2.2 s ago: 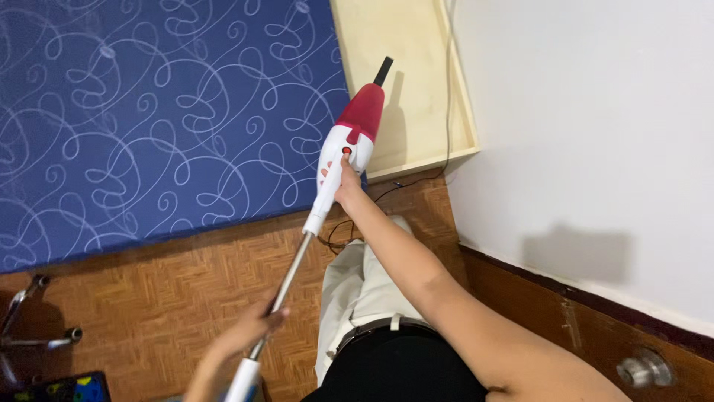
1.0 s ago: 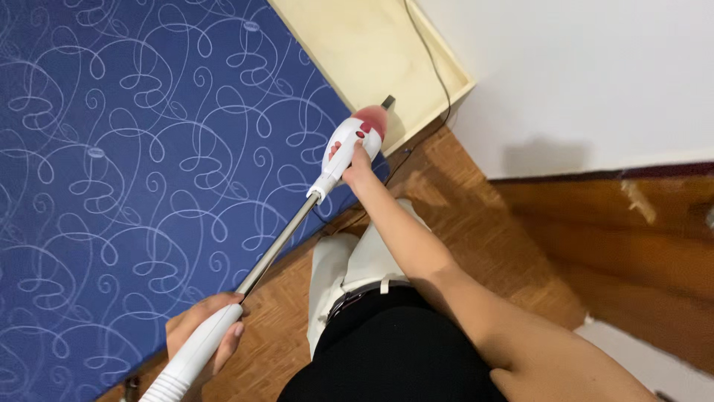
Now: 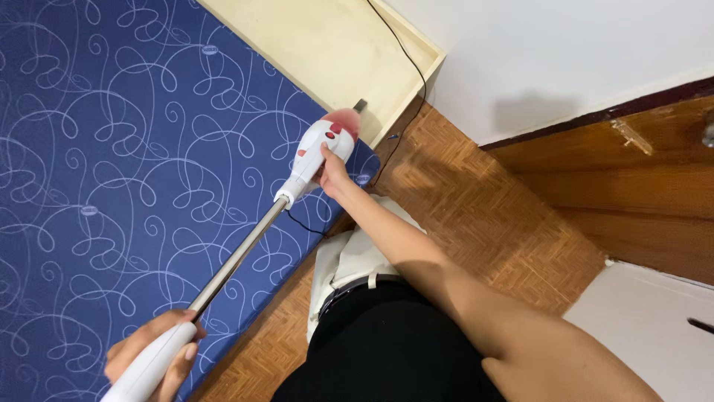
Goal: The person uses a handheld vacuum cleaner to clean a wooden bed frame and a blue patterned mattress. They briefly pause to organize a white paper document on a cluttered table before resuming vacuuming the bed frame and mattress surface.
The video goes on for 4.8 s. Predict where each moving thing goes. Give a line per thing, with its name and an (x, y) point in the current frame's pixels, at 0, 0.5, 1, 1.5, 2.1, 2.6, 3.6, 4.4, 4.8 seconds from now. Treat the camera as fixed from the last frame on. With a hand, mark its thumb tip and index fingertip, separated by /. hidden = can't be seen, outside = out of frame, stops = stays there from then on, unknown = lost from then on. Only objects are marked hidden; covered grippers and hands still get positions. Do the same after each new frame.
red and white stick vacuum cleaner: (306, 168) (319, 127) (334, 96) (355, 69) (327, 109) (308, 156) (348, 128) (367, 70) (330, 92)
left hand: (194, 340)/(189, 317) (214, 276)/(208, 258) (244, 219)/(238, 201) (277, 177)/(273, 157) (195, 230)/(192, 210) (133, 312)/(140, 283) (233, 252)/(228, 232) (278, 158)/(273, 136) (221, 192)/(205, 170)
right hand: (324, 143)/(311, 145) (336, 115)/(322, 117) (351, 88)/(337, 92) (369, 63)/(356, 67) (339, 102)/(326, 106) (325, 144)/(309, 147) (362, 119)/(345, 122) (382, 67)/(368, 72) (341, 85)/(332, 92)

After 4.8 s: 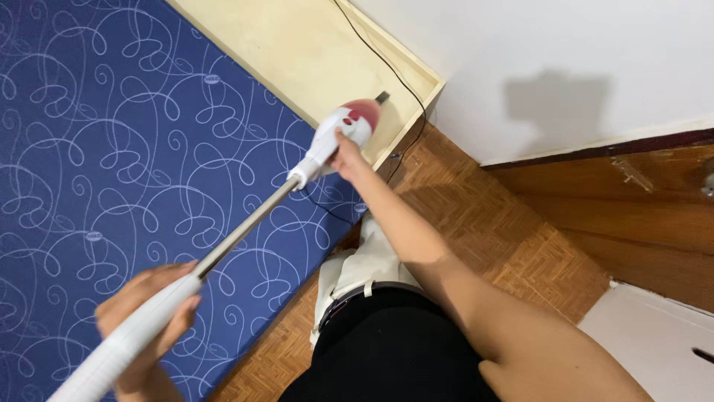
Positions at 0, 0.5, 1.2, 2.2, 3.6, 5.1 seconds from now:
red and white stick vacuum cleaner: (321, 151) (272, 200) (281, 193) (308, 118) (298, 171) (363, 74)
left hand: (202, 288)/(187, 269) (126, 384)/(107, 366) (142, 367)/(127, 352) (222, 250)/(207, 229) (311, 353)/(304, 355) (514, 136)/(480, 116)
right hand: (337, 128)/(328, 133) (296, 168)/(288, 171) (301, 161)/(294, 165) (326, 96)/(317, 101) (294, 147)/(295, 157) (341, 89)/(336, 70)

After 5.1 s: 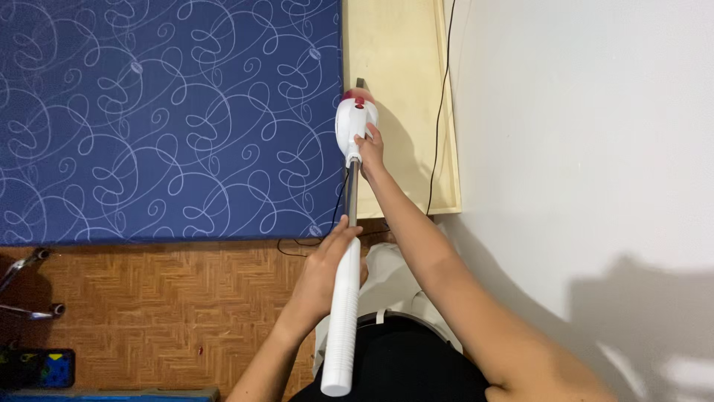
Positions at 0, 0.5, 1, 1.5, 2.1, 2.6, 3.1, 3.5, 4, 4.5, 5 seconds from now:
red and white stick vacuum cleaner: (355, 136) (365, 89) (357, 112) (364, 127) (368, 116) (385, 117) (392, 111) (374, 149) (399, 126) (425, 101) (406, 149)
left hand: (363, 260)/(358, 226) (380, 190)/(375, 162) (342, 224)/(340, 195) (363, 245)/(358, 215) (337, 247)/(338, 211) (350, 234)/(353, 210) (358, 220)/(363, 198) (301, 282)/(309, 257) (358, 242)/(364, 226) (391, 209)/(399, 195) (329, 261)/(337, 243)
right hand: (355, 135)/(367, 121) (358, 105)/(365, 94) (356, 119)/(362, 115) (363, 126)/(369, 123) (352, 125)/(377, 114) (373, 126)/(389, 115) (381, 119)/(392, 109) (371, 144)/(367, 146) (395, 119)/(391, 123) (419, 97)/(416, 103) (405, 145)/(402, 148)

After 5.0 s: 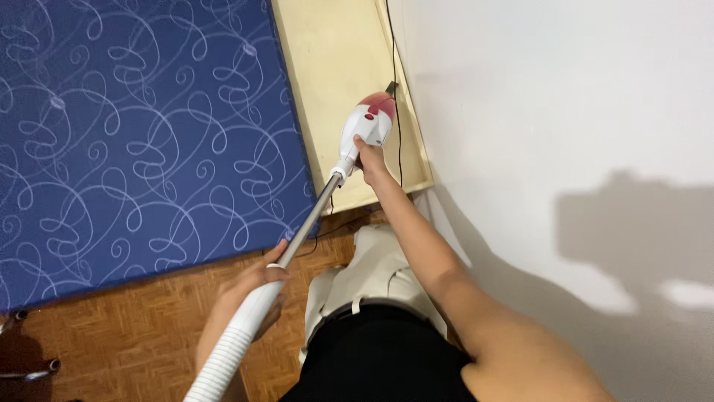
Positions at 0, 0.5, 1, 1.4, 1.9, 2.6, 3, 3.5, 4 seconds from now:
red and white stick vacuum cleaner: (353, 146) (343, 207) (328, 257) (328, 231) (343, 165) (349, 175) (324, 239) (291, 286) (285, 261)
left hand: (285, 294)/(290, 273) (231, 374)/(238, 358) outside outside (308, 336)/(313, 312) (290, 346)/(291, 327) outside outside outside
right hand: (356, 136)/(355, 139) (354, 191)/(352, 190) (340, 232)/(332, 235) (342, 206)/(334, 210) (350, 144)/(348, 150) (355, 157)/(351, 165) (334, 214)/(329, 222) (297, 263)/(295, 274) (292, 235)/(291, 247)

